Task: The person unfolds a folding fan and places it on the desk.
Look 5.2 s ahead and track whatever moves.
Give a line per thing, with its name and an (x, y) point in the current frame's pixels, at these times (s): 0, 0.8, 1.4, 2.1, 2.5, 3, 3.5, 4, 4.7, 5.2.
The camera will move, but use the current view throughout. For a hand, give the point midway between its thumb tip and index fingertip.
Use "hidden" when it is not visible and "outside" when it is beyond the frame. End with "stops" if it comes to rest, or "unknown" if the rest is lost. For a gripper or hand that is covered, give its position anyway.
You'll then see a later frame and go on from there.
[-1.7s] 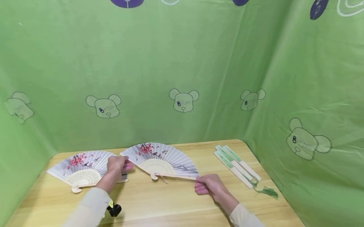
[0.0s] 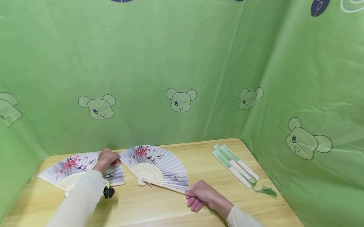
gray folding fan with red blossoms: (152, 165) (152, 164) (153, 164) (152, 167) (152, 167) (155, 171) stops
left hand: (129, 158) (128, 160) (129, 161) (128, 160) (130, 160) (134, 157) (138, 154) (141, 155) (147, 155) (152, 153)
right hand: (194, 195) (197, 192) (197, 192) (198, 192) (201, 190) (214, 182) (226, 177) (238, 174) (243, 177) (245, 177)

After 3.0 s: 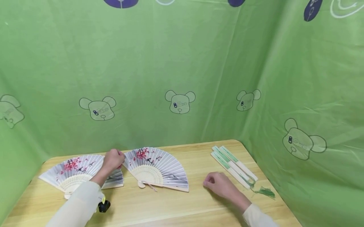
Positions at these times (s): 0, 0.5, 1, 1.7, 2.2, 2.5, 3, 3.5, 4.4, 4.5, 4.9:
green folding fan with tassel: (230, 170) (230, 170) (230, 170) (230, 171) (230, 172) (229, 174) (228, 175) (227, 175) (222, 172) (221, 172) (216, 171)
left hand: (133, 158) (138, 155) (140, 156) (147, 156) (151, 154) (154, 153) (160, 154) (167, 153) (174, 152) (175, 153) (178, 152)
right hand: (213, 183) (225, 178) (236, 175) (242, 177) (243, 177) (243, 179) (243, 179) (240, 179) (234, 175) (233, 174) (228, 174)

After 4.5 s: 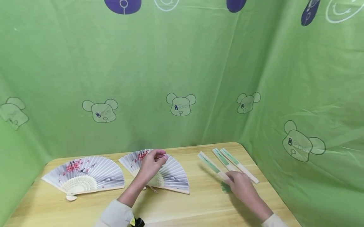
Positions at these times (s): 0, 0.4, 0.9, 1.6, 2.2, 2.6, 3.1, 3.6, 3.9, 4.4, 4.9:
green folding fan with tassel: (221, 174) (217, 173) (211, 172) (206, 171) (198, 170) (194, 170) (189, 172) (181, 175) (177, 176) (172, 181) (166, 182)
left hand: (176, 154) (179, 154) (185, 153) (191, 153) (193, 154) (193, 155) (189, 156) (184, 159) (180, 160) (175, 165) (168, 167)
right hand: (233, 176) (228, 176) (222, 175) (217, 174) (211, 174) (206, 175) (200, 177) (193, 180) (190, 180) (184, 186) (179, 188)

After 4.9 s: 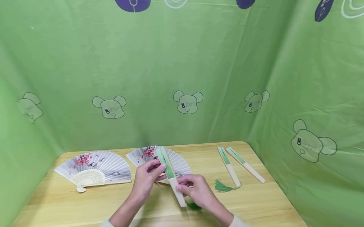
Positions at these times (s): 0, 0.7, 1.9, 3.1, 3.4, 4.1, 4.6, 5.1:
left hand: (174, 163) (170, 170) (172, 171) (169, 169) (170, 169) (168, 169) stops

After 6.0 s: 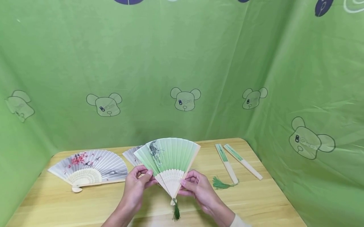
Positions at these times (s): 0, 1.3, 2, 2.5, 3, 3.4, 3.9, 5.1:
green folding fan with tassel: (169, 168) (170, 166) (169, 164) (170, 163) (171, 161) (170, 160) (170, 158) (170, 153)
left hand: (161, 169) (159, 172) (156, 173) (156, 171) (155, 171) (154, 171) (152, 170) (148, 171)
right hand: (190, 180) (194, 178) (195, 178) (196, 177) (197, 176) (197, 174) (197, 173) (196, 171)

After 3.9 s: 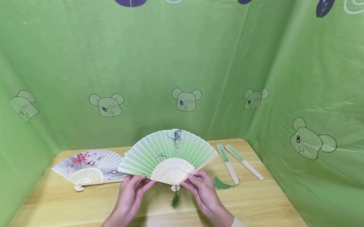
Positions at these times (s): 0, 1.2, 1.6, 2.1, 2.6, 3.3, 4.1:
green folding fan with tassel: (171, 158) (171, 153) (171, 152) (171, 152) (169, 153) (170, 157) (189, 162)
left hand: (153, 169) (149, 170) (149, 170) (150, 169) (147, 167) (151, 160) (173, 151)
right hand: (198, 173) (197, 171) (197, 171) (199, 169) (212, 168) (217, 186) (226, 209)

